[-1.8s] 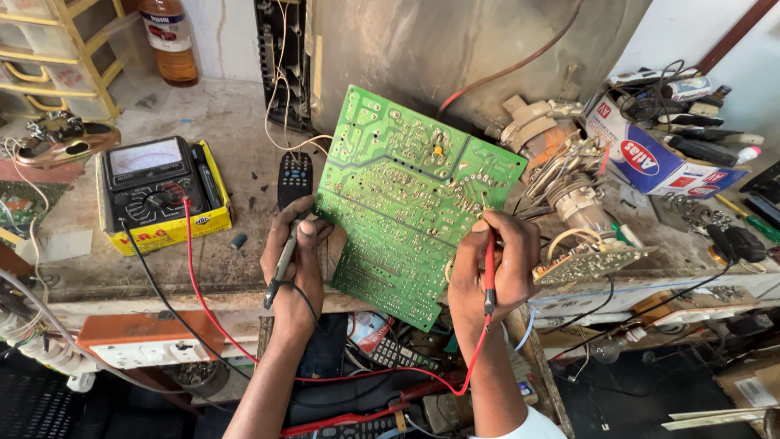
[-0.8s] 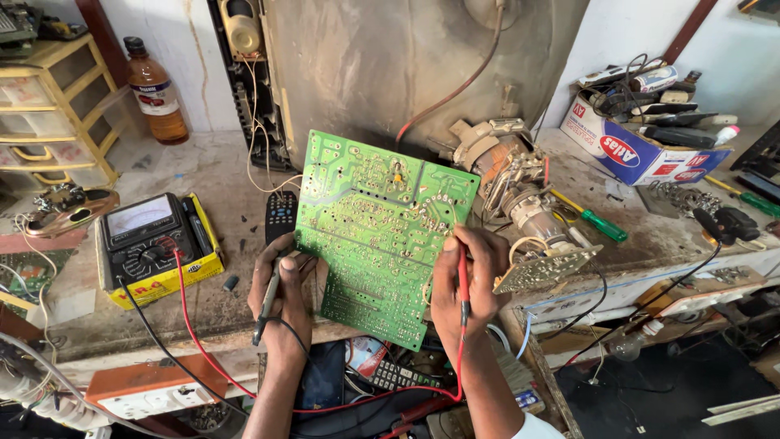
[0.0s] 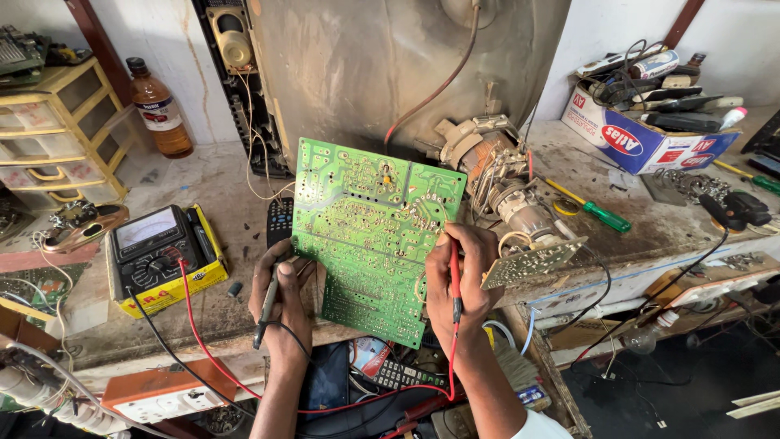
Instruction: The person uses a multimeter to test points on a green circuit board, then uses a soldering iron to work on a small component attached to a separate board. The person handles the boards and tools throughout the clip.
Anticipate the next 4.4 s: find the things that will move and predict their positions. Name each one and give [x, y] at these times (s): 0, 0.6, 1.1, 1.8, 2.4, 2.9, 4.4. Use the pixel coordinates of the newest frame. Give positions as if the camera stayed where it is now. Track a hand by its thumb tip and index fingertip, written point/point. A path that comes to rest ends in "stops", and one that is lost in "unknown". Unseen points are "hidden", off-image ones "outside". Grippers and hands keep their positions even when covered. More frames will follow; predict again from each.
large green circuit board: [372, 240] [370, 219] [354, 289] [363, 234] [363, 234] [373, 230] [373, 231]
red multimeter probe: [456, 278] [440, 296] outside stops
black multimeter probe: [267, 307] [262, 295] [244, 318] [257, 327] [388, 421] [404, 357] [412, 359]
red-handled brush: outside outside outside outside [358, 366] [442, 291] [468, 261]
left hand: [282, 262]/[286, 244] [281, 254]/[282, 244] [263, 284]/[260, 272] [251, 281]/[247, 260] [412, 377]/[408, 355] [430, 349]/[383, 305] [425, 340]/[392, 312]
right hand: [443, 236]/[450, 221] [425, 265]/[430, 249] [484, 395]/[471, 386] outside/[381, 429] [450, 382]/[458, 346] [495, 323]/[489, 308] [523, 305]/[515, 298]

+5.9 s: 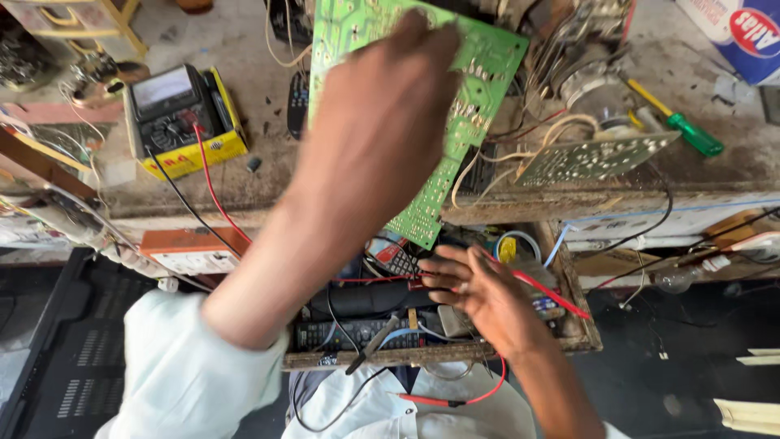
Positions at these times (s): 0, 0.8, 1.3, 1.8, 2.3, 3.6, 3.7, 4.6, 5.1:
large green circuit board: [453, 110] [358, 114] [336, 132] [315, 148] stops
black-handled soldering iron: hidden hidden hidden hidden hidden [763, 107] outside [546, 238] [539, 234]
small gray wired component: hidden [466, 158] [466, 158] [466, 158] [435, 161] [447, 166] stops
left hand: [442, 80]/[447, 51] [334, 13]/[302, 4] unknown
right hand: [477, 254]/[441, 251] [442, 218]/[438, 211] [451, 202]/[501, 161] [553, 194]/[575, 185] outside [738, 106]/[737, 109] [773, 130]/[779, 131] [579, 245]/[564, 242] [564, 253]/[567, 235]

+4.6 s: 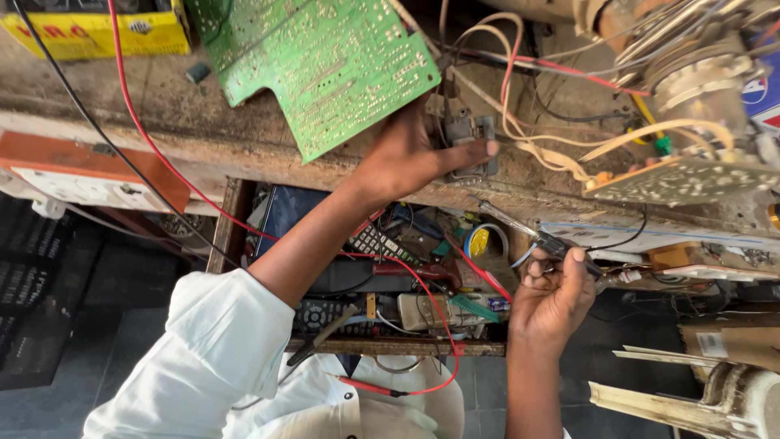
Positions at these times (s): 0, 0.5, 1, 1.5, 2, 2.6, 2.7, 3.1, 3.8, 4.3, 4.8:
black-handled soldering iron: [544, 240] [538, 235] [534, 231] [533, 232] [535, 233] [603, 248] [629, 256] [637, 248] [544, 243] [537, 240] [535, 239]
left hand: [493, 159]/[439, 75] [496, 162]/[453, 61] [493, 168]/[458, 82] [493, 169]/[458, 77] [487, 170]/[457, 82] [485, 162]/[446, 78] [485, 160]/[450, 79] [478, 153]/[450, 85] [481, 158]/[448, 78] [482, 159]/[453, 78] [481, 163]/[458, 85]
right hand: [579, 254]/[562, 248] [561, 260]/[567, 241] [554, 254]/[562, 237] [553, 257]/[563, 237] [553, 255]/[565, 236] [630, 279]/[632, 255] [653, 287]/[654, 264] [654, 282]/[658, 265] [573, 272]/[582, 254] [568, 267]/[574, 250] [567, 266]/[572, 249]

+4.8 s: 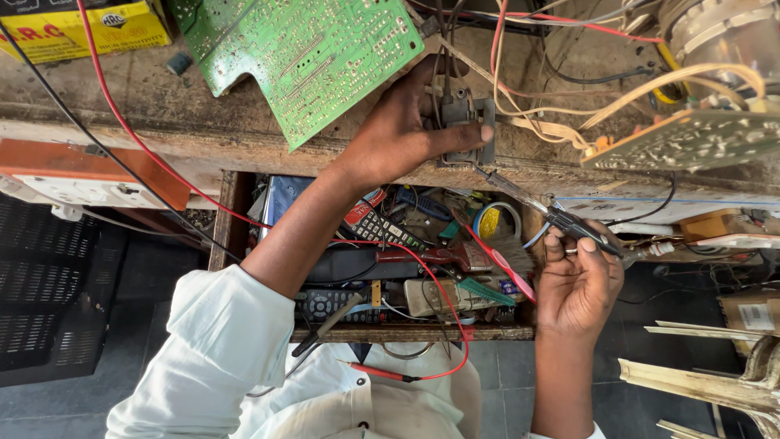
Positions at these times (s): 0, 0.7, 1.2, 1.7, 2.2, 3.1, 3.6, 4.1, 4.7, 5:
black-handled soldering iron: [552, 215] [550, 218] [541, 215] [537, 214] [537, 214] [539, 216] [541, 215] [541, 215] [545, 220] [658, 221]
left hand: [485, 139]/[455, 54] [484, 135]/[453, 53] [487, 133]/[448, 48] [487, 136]/[456, 53] [486, 137]/[451, 55] [484, 138]/[452, 56] [485, 134]/[455, 52] [487, 136]/[454, 53] [481, 137]/[468, 65] [481, 126]/[463, 58]
right hand: [588, 242]/[593, 224] [587, 243]/[590, 223] [571, 241]/[577, 219] [567, 240]/[574, 219] [568, 240]/[576, 220] [572, 240]/[576, 220] [573, 241]/[578, 220] [571, 239]/[578, 219] [585, 245]/[586, 225] [679, 256]/[683, 240]

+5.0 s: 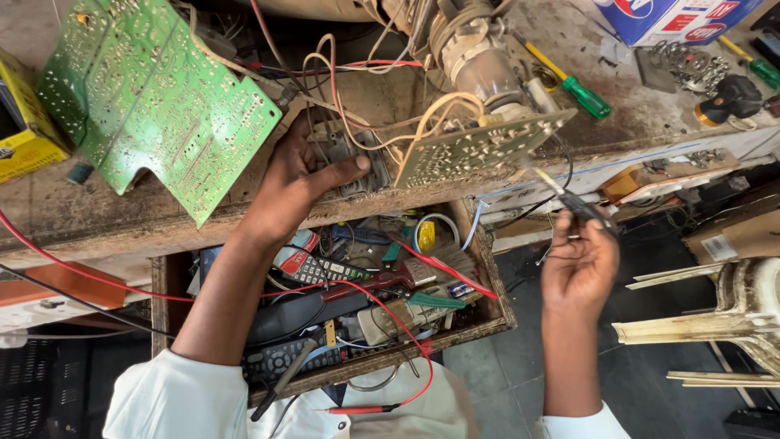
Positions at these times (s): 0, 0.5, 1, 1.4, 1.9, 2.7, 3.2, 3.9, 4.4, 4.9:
black-handled soldering iron: [568, 199] [579, 201] [463, 228] [449, 225] stops
left hand: [364, 166]/[340, 111] [356, 161]/[339, 119] [344, 165]/[343, 117] [346, 165]/[343, 118] [350, 164]/[342, 116] [351, 164]/[345, 116] [364, 158]/[328, 115] [368, 165]/[333, 115] [365, 166]/[333, 115] [362, 168]/[334, 115]
right hand: [594, 225]/[594, 210] [615, 228]/[615, 216] [504, 244]/[499, 225] [488, 241]/[484, 225] [484, 240]/[477, 226] [484, 239]/[478, 222] [492, 241]/[484, 224] [490, 235]/[483, 218] stops

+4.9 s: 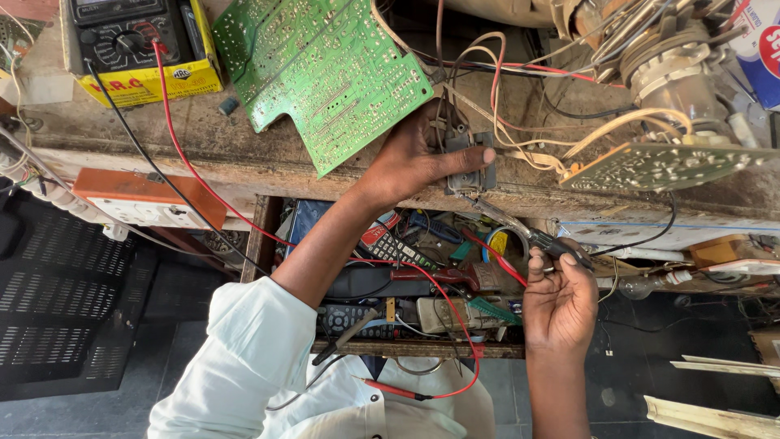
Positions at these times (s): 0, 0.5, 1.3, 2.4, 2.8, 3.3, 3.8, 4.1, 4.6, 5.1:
black-handled soldering iron: [535, 237] [579, 250] [663, 249] [539, 243] [539, 243] [539, 242] [542, 243] [540, 242] [537, 243] [638, 249]
left hand: [486, 161]/[462, 104] [491, 161]/[457, 103] [486, 161]/[457, 111] [481, 164]/[449, 105] [482, 165]/[449, 107] [482, 167]/[449, 107] [479, 166]/[450, 118] [481, 167]/[452, 112] [480, 168]/[453, 120] [486, 157]/[454, 110]
right hand: [570, 259]/[565, 242] [622, 275]/[618, 258] [692, 284]/[690, 273] [576, 271]/[574, 251] [577, 271]/[575, 252] [576, 269]/[574, 252] [580, 270]/[578, 251] [578, 268]/[575, 249] [576, 268]/[571, 249] [667, 283]/[665, 266]

